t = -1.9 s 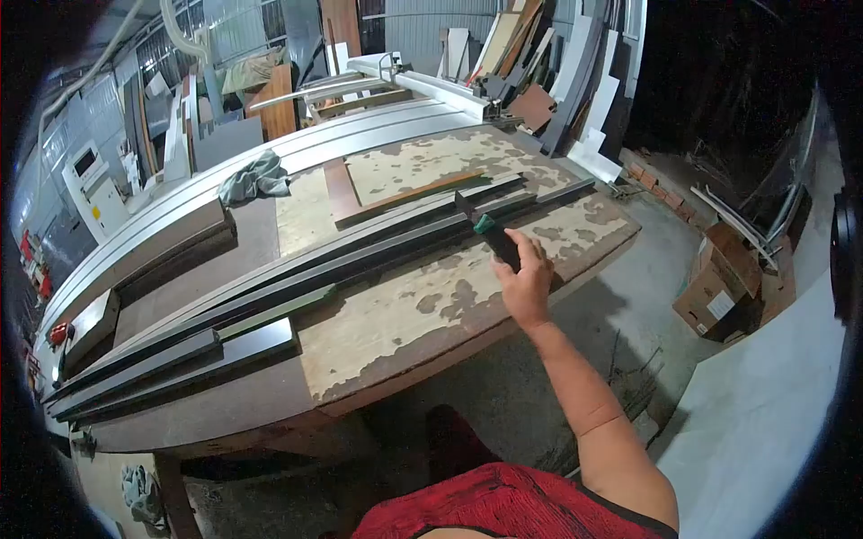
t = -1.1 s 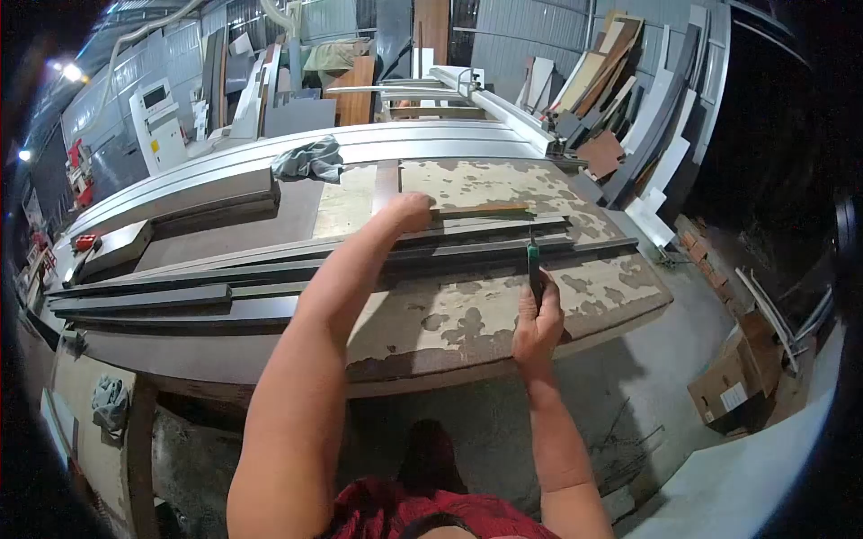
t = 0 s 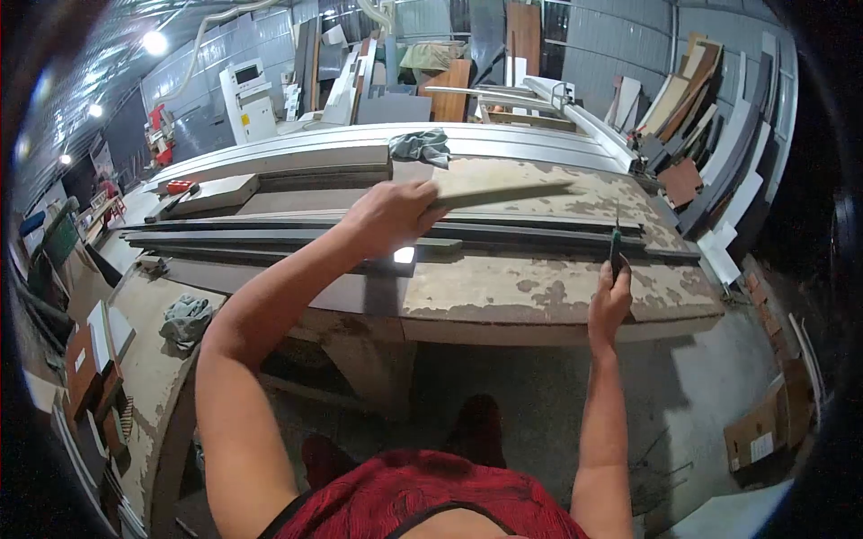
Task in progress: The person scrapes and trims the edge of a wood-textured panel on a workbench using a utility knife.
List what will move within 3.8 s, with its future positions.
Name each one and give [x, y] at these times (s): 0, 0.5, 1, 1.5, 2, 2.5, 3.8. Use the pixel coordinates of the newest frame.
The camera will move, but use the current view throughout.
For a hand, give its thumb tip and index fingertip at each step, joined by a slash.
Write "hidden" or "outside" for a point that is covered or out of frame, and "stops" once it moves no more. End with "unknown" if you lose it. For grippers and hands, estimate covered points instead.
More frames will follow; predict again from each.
green and black utility knife: [615, 249] [615, 249] [624, 246] [557, 316] [541, 318] [536, 323] [528, 305]
L-shaped wood-grain panel: [429, 205] [357, 255] [359, 273] [357, 278] stops
left hand: [441, 210]/[424, 202] [414, 293]/[406, 281] [503, 296]/[498, 275] [514, 296]/[509, 286] [514, 296]/[508, 287] [511, 295]/[505, 291] [504, 299]/[505, 292]
right hand: [609, 266]/[611, 261] [610, 263]/[616, 258] [615, 267]/[614, 265] [561, 343]/[570, 306] [546, 343]/[552, 304] [537, 349]/[551, 308] [534, 324]/[541, 290]

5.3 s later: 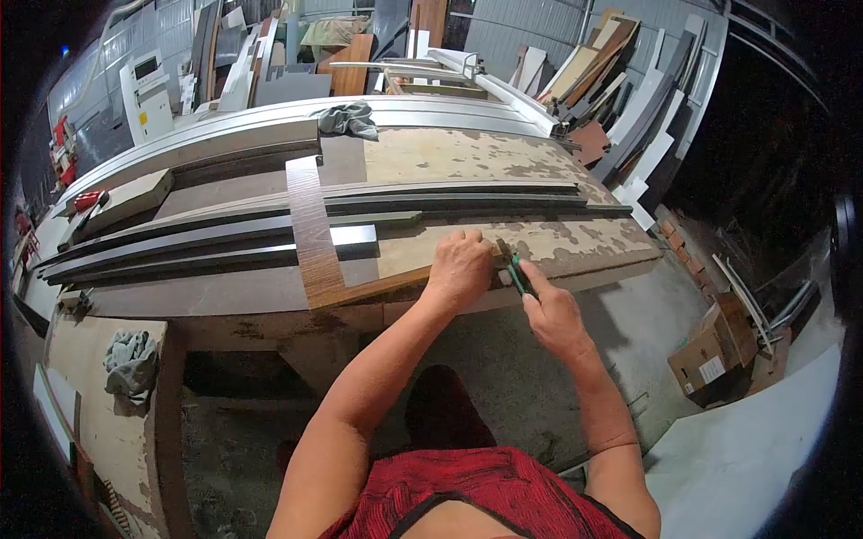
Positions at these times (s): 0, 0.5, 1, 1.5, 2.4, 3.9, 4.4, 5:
L-shaped wood-grain panel: [320, 269] [320, 268] [330, 267] [336, 263] stops

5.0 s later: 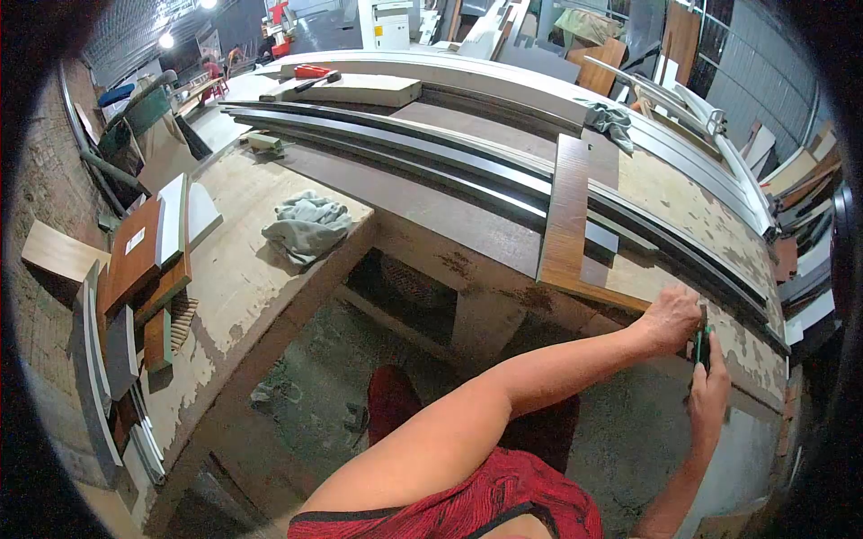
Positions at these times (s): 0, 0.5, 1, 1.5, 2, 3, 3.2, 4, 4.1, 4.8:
right hand: [704, 367]/[715, 332] [705, 371]/[717, 337] [703, 374]/[715, 341] [701, 373]/[713, 340] [699, 378]/[714, 347] [701, 376]/[716, 344] [699, 381]/[715, 350] [697, 371]/[713, 341] [700, 359]/[714, 330] [697, 380]/[713, 351]

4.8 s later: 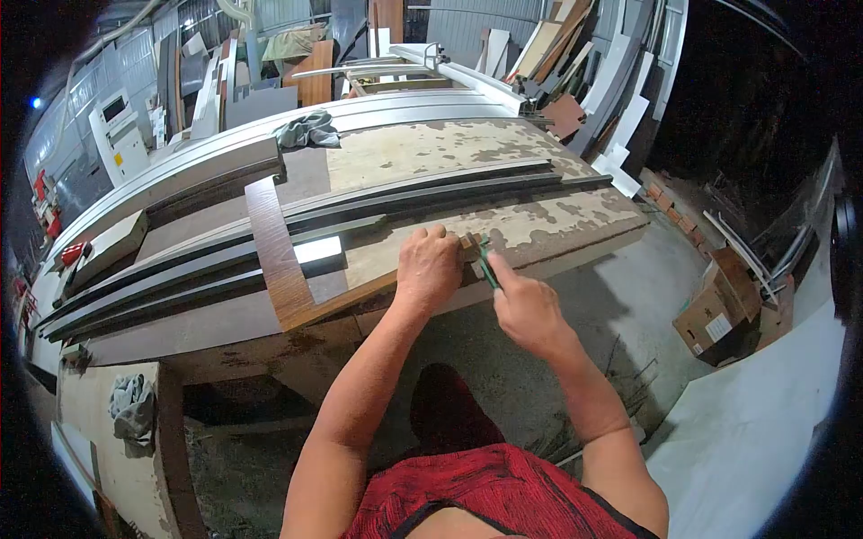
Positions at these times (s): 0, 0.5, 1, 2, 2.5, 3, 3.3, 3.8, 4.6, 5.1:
green and black utility knife: [487, 269] [493, 262] [493, 266] [490, 268] [491, 269] [497, 286] [504, 276] [491, 270] [480, 256] [479, 255]
right hand: [501, 292]/[497, 255] [508, 283]/[502, 246] [509, 286]/[503, 251] [504, 289]/[499, 254] [505, 291]/[499, 255] [510, 305]/[504, 269] [520, 298]/[513, 260] [505, 293]/[500, 257] [497, 272]/[491, 238] [495, 277]/[490, 240]

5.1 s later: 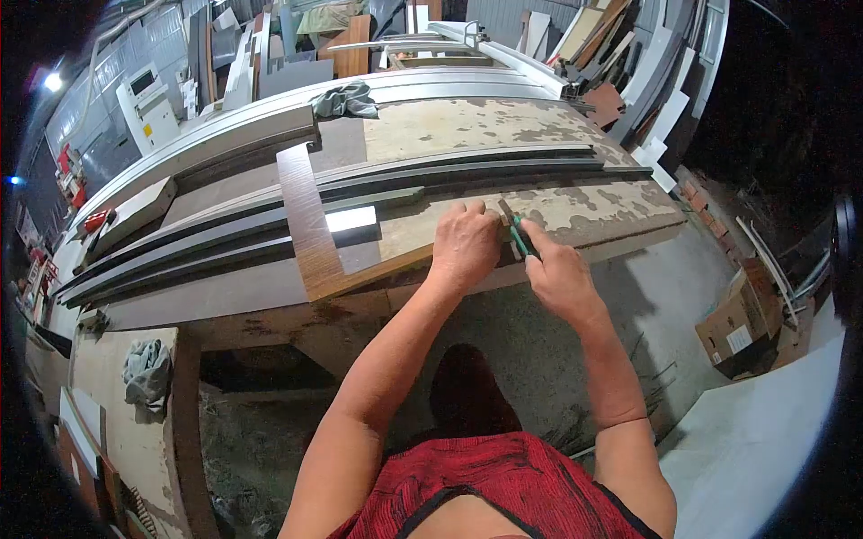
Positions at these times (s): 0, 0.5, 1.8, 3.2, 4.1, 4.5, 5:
green and black utility knife: [519, 236] [517, 235] [535, 265] [556, 272] [547, 280] [536, 282] [531, 283]
left hand: [493, 233]/[490, 226] [487, 236]/[489, 224] [492, 234]/[493, 228] [497, 231]/[492, 228] [512, 235]/[516, 211] [510, 226]/[504, 220] [506, 221]/[493, 222]
right hand: [534, 260]/[531, 221] [531, 256]/[529, 219] [547, 291]/[541, 247] [561, 289]/[563, 250] [553, 303]/[549, 270] [564, 279]/[538, 271] [550, 287]/[534, 273]

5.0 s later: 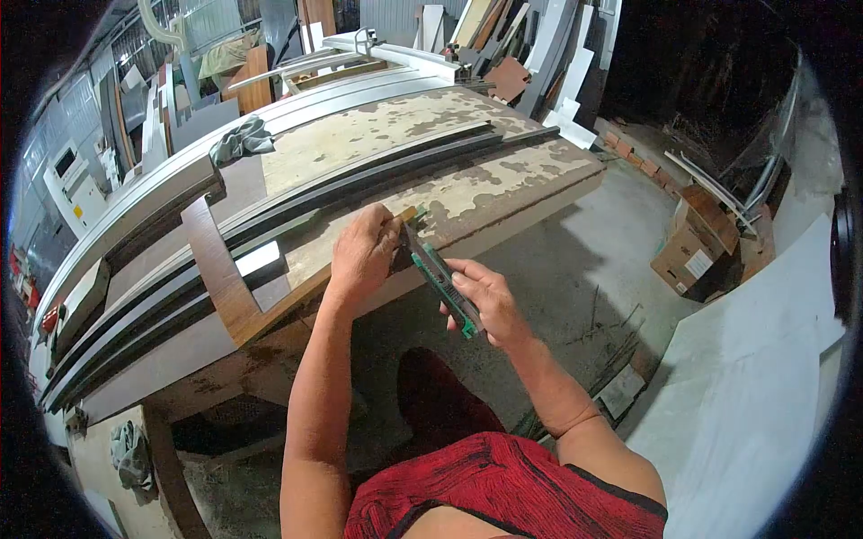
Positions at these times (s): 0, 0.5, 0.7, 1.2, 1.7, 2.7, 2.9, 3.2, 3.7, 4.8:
green and black utility knife: [437, 276] [432, 274] [430, 273] [431, 264] [427, 230] [429, 241] [425, 242] [417, 234] [413, 232] [427, 246]
L-shaped wood-grain panel: [233, 306] [234, 305] [235, 304] [233, 304] [234, 304] [234, 303] [234, 303] [236, 303] [241, 304] [267, 285]
left hand: [397, 222]/[387, 226] [391, 219]/[382, 224] [389, 219]/[382, 227] [378, 210]/[374, 205] [391, 235]/[384, 226] [390, 233]/[384, 226] [390, 232]/[384, 227] [389, 236]/[386, 228] [385, 238]/[385, 230] [399, 235]/[395, 228]
right hand: [456, 275]/[439, 265] [449, 283]/[433, 268] [446, 284]/[430, 269] [439, 285]/[426, 241] [446, 246]/[432, 209] [446, 262]/[436, 222] [442, 265]/[431, 225] [433, 252]/[424, 215] [429, 251]/[419, 218] [442, 258]/[426, 220]

